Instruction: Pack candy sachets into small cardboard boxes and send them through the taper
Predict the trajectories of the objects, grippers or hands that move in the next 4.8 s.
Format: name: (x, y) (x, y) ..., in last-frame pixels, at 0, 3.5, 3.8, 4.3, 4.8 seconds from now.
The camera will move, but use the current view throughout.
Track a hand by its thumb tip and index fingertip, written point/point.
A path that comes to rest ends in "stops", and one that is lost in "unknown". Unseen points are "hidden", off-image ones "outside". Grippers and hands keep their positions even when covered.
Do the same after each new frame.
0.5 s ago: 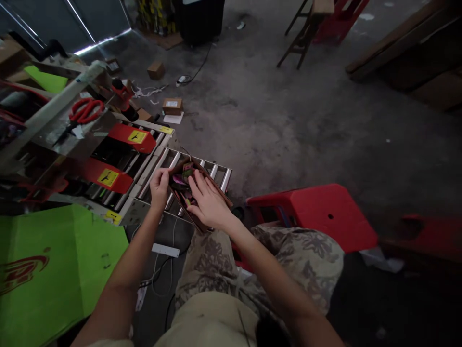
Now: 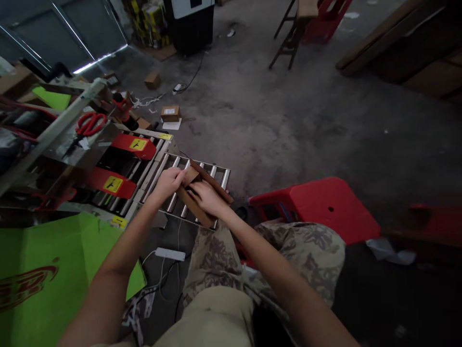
small cardboard box of candy sachets: hidden (183, 200) (184, 197) (195, 197) (198, 199)
right hand: (190, 194)/(184, 189) (198, 230)/(194, 226) (185, 220)/(192, 197) (184, 212)/(183, 201) (207, 206)/(208, 182)

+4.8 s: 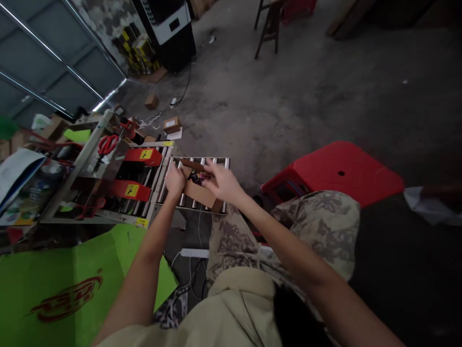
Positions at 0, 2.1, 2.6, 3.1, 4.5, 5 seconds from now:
small cardboard box of candy sachets: hidden hidden (382, 209) (191, 192) (199, 195) (193, 193)
left hand: (179, 167)/(175, 162) (325, 186)/(322, 178) unknown

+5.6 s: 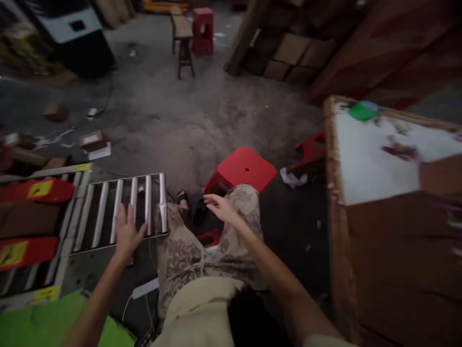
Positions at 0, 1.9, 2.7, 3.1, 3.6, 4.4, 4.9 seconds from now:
small cardboard box of candy sachets: (401, 220) (111, 218) (111, 228) (116, 233) (112, 229) (113, 218) (115, 224)
left hand: (141, 218)/(124, 203) (65, 216)/(77, 209) (94, 207)/(103, 217) (102, 204)/(102, 199) (161, 230)/(137, 207) (154, 227)/(125, 216) (148, 225)/(114, 208)
right hand: (209, 202)/(205, 195) (141, 245)/(128, 252) (111, 230)/(103, 231) (127, 217)/(125, 196) (143, 235)/(131, 219) (145, 232)/(133, 213) (141, 228)/(133, 212)

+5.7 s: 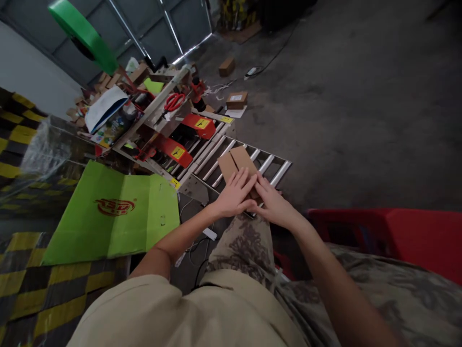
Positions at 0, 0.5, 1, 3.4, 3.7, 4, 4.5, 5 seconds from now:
small cardboard box of candy sachets: (240, 173) (217, 157) (199, 136) hidden hidden hidden hidden hidden
small cardboard box of candy sachets: hidden hidden hidden (313, 157) (235, 163) (236, 167) stops
left hand: (260, 207)/(259, 177) (230, 171)/(222, 153) (275, 200)/(278, 176) unknown
right hand: (245, 205)/(248, 177) (301, 212)/(302, 202) (334, 244)/(321, 236) (312, 193)/(296, 191) (253, 184)/(244, 172) (225, 176)/(226, 162) (255, 163)/(246, 152) (245, 186)/(251, 160)

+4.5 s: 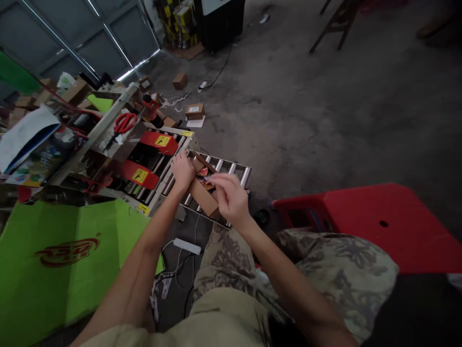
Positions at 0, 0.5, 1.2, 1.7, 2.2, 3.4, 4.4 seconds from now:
small cardboard box of candy sachets: (203, 185) (204, 186) (157, 156) hidden hidden hidden hidden
left hand: (191, 158)/(191, 153) (228, 203)/(221, 176) (180, 156)/(169, 140) (231, 203)/(218, 181) (271, 206)/(267, 188) (184, 176)/(186, 173) (187, 162)/(184, 154)
right hand: (219, 183)/(209, 174) (215, 206)/(216, 178) (277, 219)/(276, 216) unknown

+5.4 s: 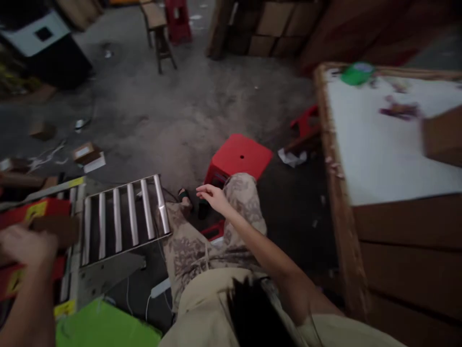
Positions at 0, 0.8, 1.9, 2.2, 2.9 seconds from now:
small cardboard box of candy sachets: (410, 222) (453, 193) (103, 224) (100, 225) (118, 225)
right hand: (202, 186)/(198, 190) (417, 173)/outside (123, 242)/(111, 249) (98, 257)/(76, 237) (109, 216)/(97, 214)

